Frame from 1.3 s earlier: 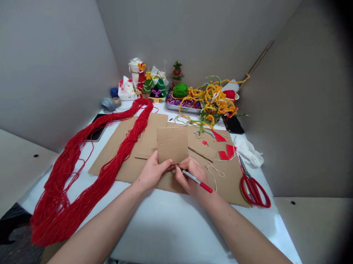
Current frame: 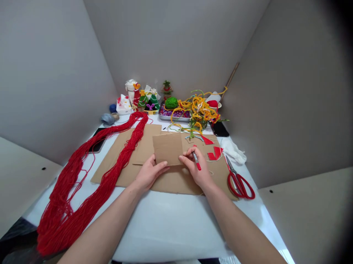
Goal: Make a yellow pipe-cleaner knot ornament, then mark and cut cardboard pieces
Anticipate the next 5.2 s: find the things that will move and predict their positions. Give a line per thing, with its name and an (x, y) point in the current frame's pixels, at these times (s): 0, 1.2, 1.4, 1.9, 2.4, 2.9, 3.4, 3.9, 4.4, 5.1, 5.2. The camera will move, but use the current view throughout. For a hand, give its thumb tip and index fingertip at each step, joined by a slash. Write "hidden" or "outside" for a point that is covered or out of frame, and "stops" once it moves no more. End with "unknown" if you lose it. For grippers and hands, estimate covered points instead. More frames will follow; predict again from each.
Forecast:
red and silver marker pen: (196, 160) (199, 156) (193, 157) (203, 155) (201, 156) (206, 155) (206, 154) (207, 154) (204, 155) (195, 159) (193, 160)
small square cardboard piece: (168, 150) (161, 151) (159, 153) (171, 163) (174, 164) stops
long cardboard strip with red back: (187, 148) (187, 148) (182, 145) (186, 134) (184, 135) (191, 133) (189, 133) (190, 132) (188, 134) (150, 153) (151, 154)
left hand: (166, 161)/(166, 154) (150, 151)/(148, 150) (149, 151)/(147, 151) (160, 157)/(157, 153) (158, 158)/(157, 160) (160, 162)/(163, 155) (159, 164)/(163, 159) (159, 164)/(164, 162) (162, 167)/(168, 164) (147, 150)/(146, 147) (147, 151)/(146, 148)
right hand: (182, 157)/(188, 156) (191, 151)/(197, 149) (188, 156)/(191, 152) (192, 151)/(200, 149) (191, 149)/(194, 151) (196, 148)/(197, 148) (197, 147)/(197, 149) (198, 147)/(199, 149) (195, 147)/(196, 149) (185, 156)/(188, 153) (185, 158)/(186, 155)

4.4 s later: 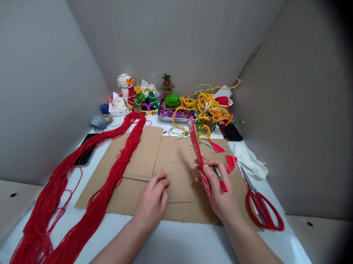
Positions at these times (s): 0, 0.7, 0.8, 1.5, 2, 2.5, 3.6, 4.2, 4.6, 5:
red and silver marker pen: (220, 177) (205, 180) (203, 179) (198, 181) (201, 180) (202, 180) (193, 185) (201, 181) (187, 196) (203, 185)
long cardboard strip with red back: (199, 155) (147, 172) (148, 172) (150, 171) (147, 171) (155, 180) (151, 184) (155, 173) (152, 179) (182, 161)
left hand: (163, 188)/(170, 184) (143, 168)/(143, 161) (143, 169)/(143, 162) (147, 170)/(144, 163) (144, 168)/(142, 162) (153, 175)/(152, 168) (151, 180)/(151, 169) (155, 177)/(145, 159) (166, 185)/(164, 174) (161, 180)/(160, 174)
right hand: (206, 167)/(207, 167) (192, 176)/(196, 172) (192, 176)/(194, 172) (190, 180)/(191, 174) (193, 175)/(196, 172) (194, 175)/(196, 173) (186, 185)/(184, 176) (192, 175)/(194, 172) (174, 205)/(180, 189) (188, 186)/(197, 179)

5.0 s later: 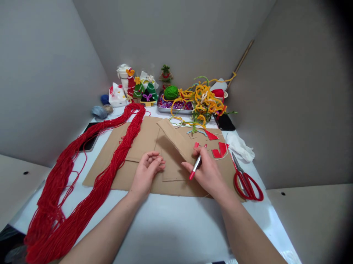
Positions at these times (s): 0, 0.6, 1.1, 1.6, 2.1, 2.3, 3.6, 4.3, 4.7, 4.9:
red and silver marker pen: (197, 164) (184, 181) (202, 176) (204, 171) (205, 172) (204, 168) (183, 174) (185, 170) (181, 159) (181, 158)
long cardboard strip with red back: (179, 144) (164, 157) (174, 172) (176, 182) (177, 189) (176, 190) (154, 173) stops
left hand: (161, 158)/(159, 155) (163, 159)/(161, 159) (171, 169)/(170, 168) (174, 178)/(172, 176) (177, 185)/(175, 184) (176, 185)/(174, 183) (154, 164)/(157, 155) stops
right hand: (184, 165)/(192, 159) (174, 181)/(181, 172) (182, 170)/(192, 170) (188, 163)/(197, 165) (192, 162)/(198, 167) (193, 160)/(198, 164) (179, 171)/(177, 159) (181, 168)/(178, 156) (183, 155)/(175, 153) (184, 155)/(176, 154)

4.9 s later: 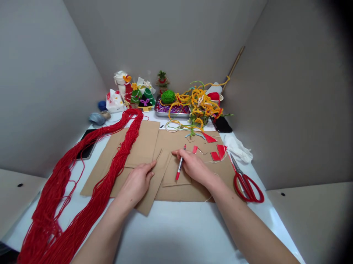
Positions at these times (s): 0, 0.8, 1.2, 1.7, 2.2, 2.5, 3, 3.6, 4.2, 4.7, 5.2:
long cardboard strip with red back: (154, 180) (155, 180) (155, 180) (155, 180) (156, 180) (157, 180) (157, 180) (155, 180) (157, 180) (167, 182) (169, 182)
left hand: (152, 172)/(155, 162) (152, 171)/(156, 162) (152, 172)/(155, 163) (153, 172)/(156, 163) (153, 172)/(156, 164) (155, 172)/(156, 163) (157, 171)/(162, 160) (158, 171)/(164, 157) (159, 171)/(164, 155) (167, 173)/(165, 156) (170, 173)/(168, 157)

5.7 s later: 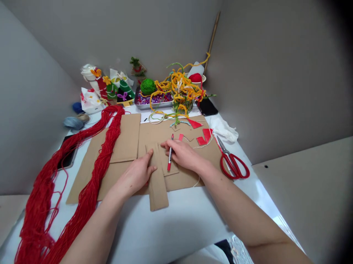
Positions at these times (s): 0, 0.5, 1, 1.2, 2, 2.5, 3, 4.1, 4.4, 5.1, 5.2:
red and silver marker pen: (170, 153) (170, 153) (170, 154) (170, 154) (170, 154) (170, 154) (170, 154) (177, 156) (177, 158) stops
right hand: (171, 152)/(166, 151) (173, 153)/(166, 153) (172, 153)/(165, 152) (173, 153)/(166, 153) (173, 153)/(167, 154) (174, 153)/(166, 153) (172, 153)/(165, 152) (167, 157)/(172, 160) stops

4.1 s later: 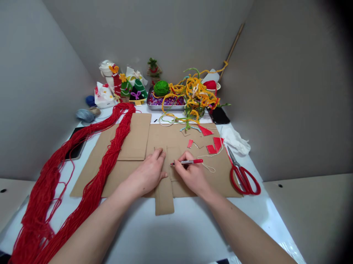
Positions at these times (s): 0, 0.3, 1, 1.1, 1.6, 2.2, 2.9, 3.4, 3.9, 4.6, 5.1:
red and silver marker pen: (188, 162) (187, 165) (185, 165) (185, 165) (185, 165) (185, 165) (185, 166) (185, 165) (188, 164) (180, 165) (180, 166)
long cardboard strip with red back: (163, 180) (163, 180) (163, 180) (163, 180) (163, 181) (163, 180) (163, 181) (163, 180) (163, 180) (162, 180) (158, 175)
left hand: (165, 172)/(167, 154) (165, 172)/(167, 154) (166, 172)/(167, 155) (166, 172)/(167, 155) (166, 172)/(166, 154) (166, 173)/(166, 154) (166, 172)/(167, 155) (165, 172)/(166, 154) (165, 172)/(167, 154) (156, 175)/(153, 163) (161, 183)/(151, 161)
right hand: (177, 162)/(182, 166) (177, 164)/(181, 169) (176, 164)/(180, 169) (176, 164)/(180, 168) (175, 165)/(180, 169) (176, 165)/(180, 170) (175, 166)/(179, 169) (176, 166)/(180, 170) (178, 163)/(181, 168) (177, 163)/(172, 161) (177, 163)/(171, 160)

